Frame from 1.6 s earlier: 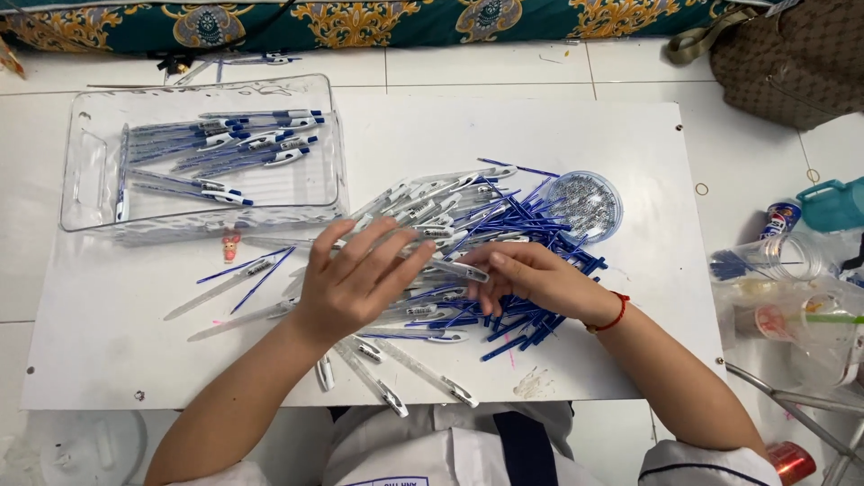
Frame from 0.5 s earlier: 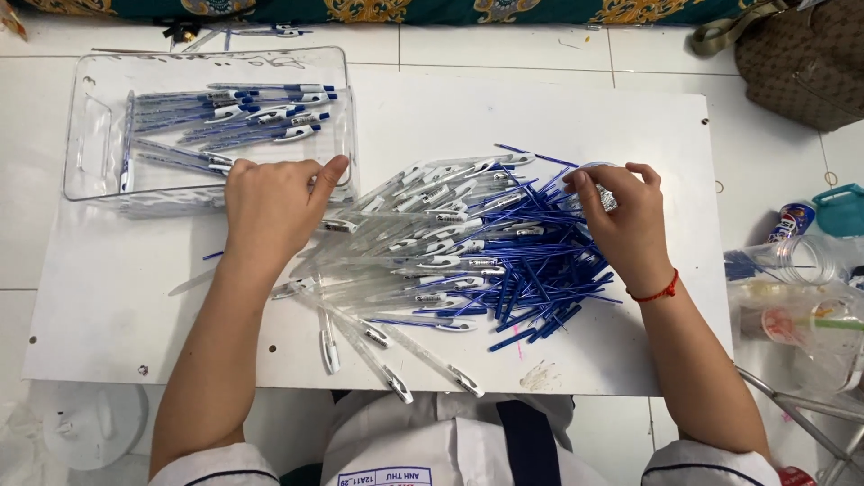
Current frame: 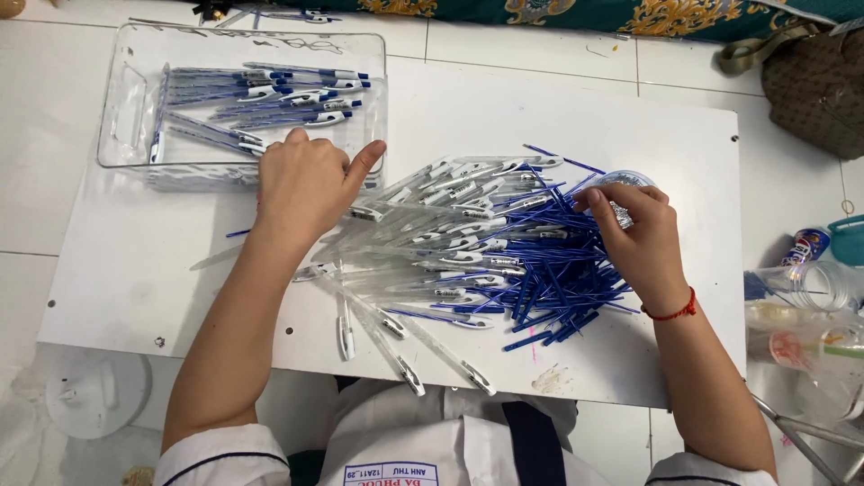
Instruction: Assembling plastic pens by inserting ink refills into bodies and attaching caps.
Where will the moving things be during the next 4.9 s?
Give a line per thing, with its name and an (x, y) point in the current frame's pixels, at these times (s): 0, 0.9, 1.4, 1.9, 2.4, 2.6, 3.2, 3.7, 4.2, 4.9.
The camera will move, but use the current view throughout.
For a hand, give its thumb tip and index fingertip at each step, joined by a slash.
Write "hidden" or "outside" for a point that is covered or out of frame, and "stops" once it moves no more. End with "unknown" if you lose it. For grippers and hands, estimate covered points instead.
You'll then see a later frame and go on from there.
small bunch of clear pens with white clips: hidden (470, 258) (474, 262) (471, 244) (470, 246) (464, 240) (467, 243) (429, 200) (471, 222) (483, 253)
blue ink refill with plunger: hidden hidden hidden hidden (541, 247) (546, 240) (532, 236) (587, 204) hidden hidden
left hand: (380, 144)/(335, 193) (493, 275)/(494, 238) (478, 269)/(481, 262) (473, 253)/(471, 240) (467, 241)/(477, 236) (451, 233)/(465, 227) (469, 233)/(477, 226) (434, 204)/(435, 185) (461, 231)/(468, 212) (475, 246)/(496, 240)
right hand: (590, 188)/(577, 197) (517, 265)/(507, 257) (534, 256)/(535, 284) (540, 240)/(533, 227) (556, 223)/(582, 289) (573, 210)/(603, 278) (536, 246)/(517, 227) (628, 203)/(615, 230) (551, 232)/(548, 219) (554, 217)/(515, 248)

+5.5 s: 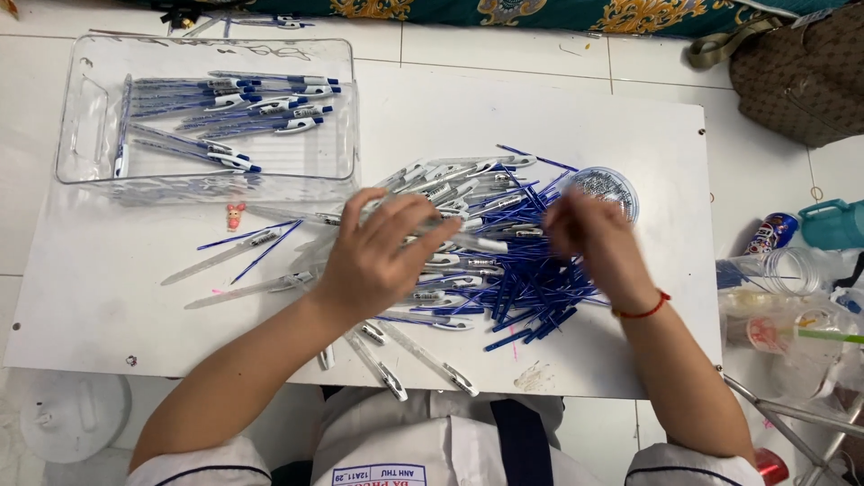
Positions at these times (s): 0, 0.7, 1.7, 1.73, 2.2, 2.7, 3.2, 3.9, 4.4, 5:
small bunch of clear pens with white clips: hidden (272, 80) (458, 259) (461, 259) (462, 247) (458, 240) (414, 207) (405, 195) (465, 256) (476, 285)
left hand: (429, 230)/(455, 224) (261, 93)/(267, 76) (472, 266)/(480, 232) (463, 260)/(473, 232) (439, 231)/(466, 223) (437, 226)/(461, 212) (410, 200)/(431, 184) (402, 189)/(415, 181) (456, 257)/(457, 245) (467, 284)/(464, 284)
right hand: (575, 185)/(544, 220) (594, 169)/(566, 192) (504, 266)/(503, 265) (510, 261)/(509, 260) (512, 233)/(541, 280) (530, 231)/(536, 260) (590, 190)/(603, 246) (599, 202)/(586, 222) (537, 248)/(537, 266) (485, 294)/(475, 275)

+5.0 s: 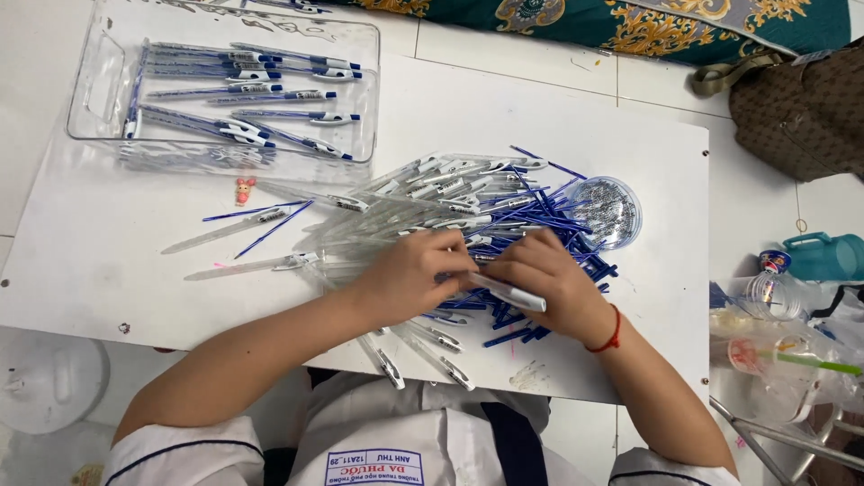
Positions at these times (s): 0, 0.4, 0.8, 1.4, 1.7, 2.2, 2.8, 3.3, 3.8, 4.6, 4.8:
small bunch of clear pens with white clips: (483, 282) (439, 235) (428, 233) (428, 233) hidden hidden hidden hidden hidden hidden hidden
small bunch of clear pens with white clips: hidden hidden hidden (327, 47) (482, 247) (483, 253) (489, 272) (487, 265) (484, 269) (456, 216) (448, 197)
blue ink refill with plunger: hidden hidden hidden hidden hidden hidden hidden hidden hidden (560, 225) (581, 211)
left hand: (473, 281)/(470, 281) (437, 231)/(430, 206) (323, 109)/(350, 88) (333, 54)/(329, 34) (488, 246)/(487, 234) (477, 255)/(480, 242) (483, 279)/(488, 259) (479, 270)/(491, 251) (476, 265)/(497, 251) (439, 216)/(451, 209) (434, 202)/(443, 192)
right hand: (492, 292)/(481, 273) (591, 199)/(617, 229) (592, 199)/(613, 232) (574, 213)/(582, 223) (526, 262)/(517, 230) (533, 260)/(537, 283) (533, 295)/(552, 301) (532, 288)/(544, 275) (534, 283)/(535, 272) (600, 206)/(614, 263) (622, 192)/(642, 247)

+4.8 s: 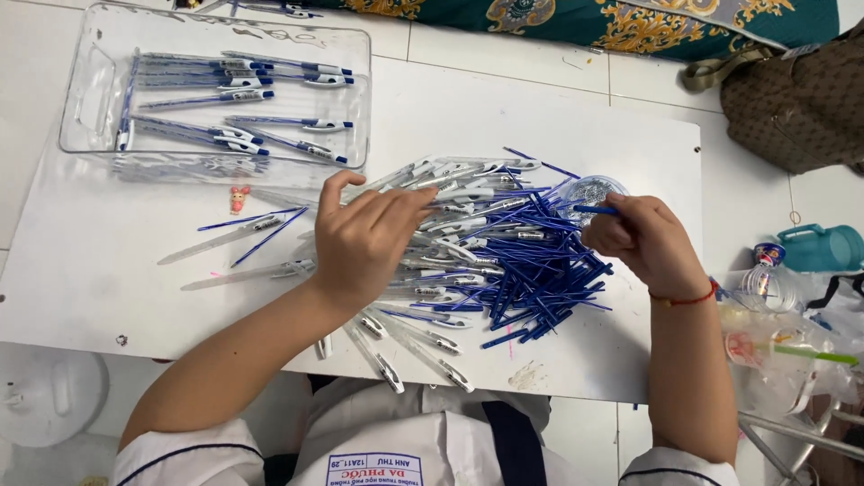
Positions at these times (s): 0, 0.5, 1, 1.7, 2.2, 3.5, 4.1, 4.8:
small bunch of clear pens with white clips: (439, 196) (461, 225) (438, 229) (467, 265) hidden hidden hidden hidden
blue ink refill with plunger: (574, 207) (522, 231) (590, 207) hidden hidden hidden hidden hidden
left hand: (425, 201)/(433, 191) (444, 228)/(455, 219) (437, 240)/(433, 219) (478, 271)/(478, 262) (473, 261)/(470, 262) (471, 231)/(457, 240) stops
right hand: (614, 186)/(636, 240) (556, 227)/(524, 224) (638, 207)/(649, 236) (535, 261)/(542, 236) (611, 213)/(614, 240) (580, 202)/(583, 193) (557, 219)/(563, 206) (585, 185)/(592, 165)

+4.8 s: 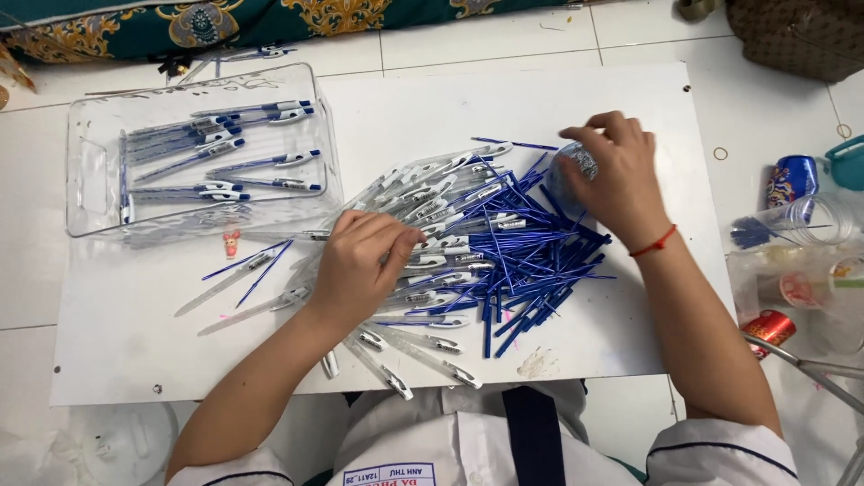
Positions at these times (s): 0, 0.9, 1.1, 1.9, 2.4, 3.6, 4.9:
round tub of metal springs: (579, 175) (573, 192) (574, 191) (580, 189) stops
small bunch of clear pens with white clips: hidden hidden hidden (197, 55) (447, 225) (458, 229) (452, 226)
left hand: (423, 233)/(418, 242) (227, 119)/(224, 116) (227, 128)/(229, 126) (168, 89)/(181, 89) (416, 225)/(410, 234) (432, 241)/(429, 238) (423, 222)/(429, 216)
right hand: (562, 158)/(564, 135) (547, 172)/(546, 162) (549, 169)/(554, 163) (566, 167)/(544, 159) (510, 221)/(496, 210) (513, 217)/(508, 231) (512, 209)/(513, 230)

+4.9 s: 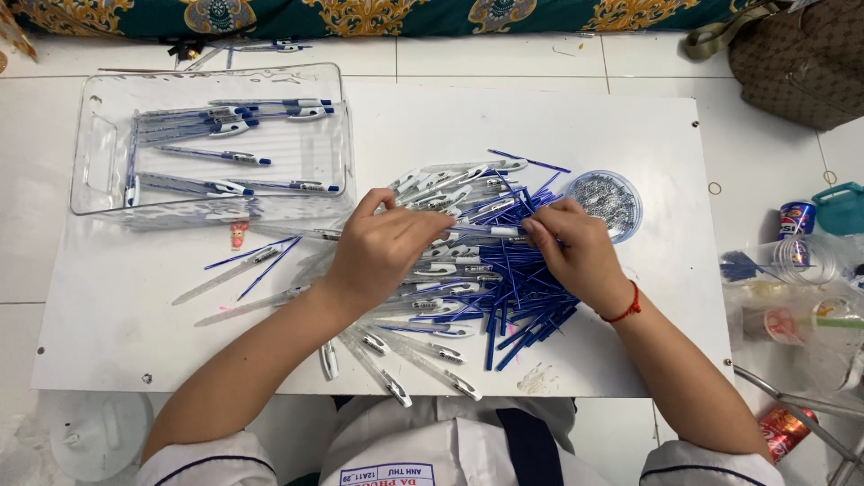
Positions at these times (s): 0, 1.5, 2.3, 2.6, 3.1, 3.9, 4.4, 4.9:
small bunch of clear pens with white clips: (470, 231) (436, 187) (470, 257) (485, 279) hidden hidden hidden hidden
small bunch of clear pens with white clips: hidden hidden hidden hidden hidden (282, 96) (469, 262) (479, 279)
left hand: (444, 224)/(451, 219) (421, 196)/(422, 183) (463, 267)/(468, 260) (486, 284)/(482, 284) (409, 209)/(405, 195) (282, 114)/(293, 91) (468, 268)/(475, 253) (475, 290)/(490, 270)
right hand: (529, 220)/(527, 240) (589, 229)/(568, 245) (533, 246)/(550, 238) (491, 283)/(496, 280) (598, 203)/(634, 232) (562, 207)/(585, 233) (509, 264)/(508, 257) (524, 285)/(513, 269)

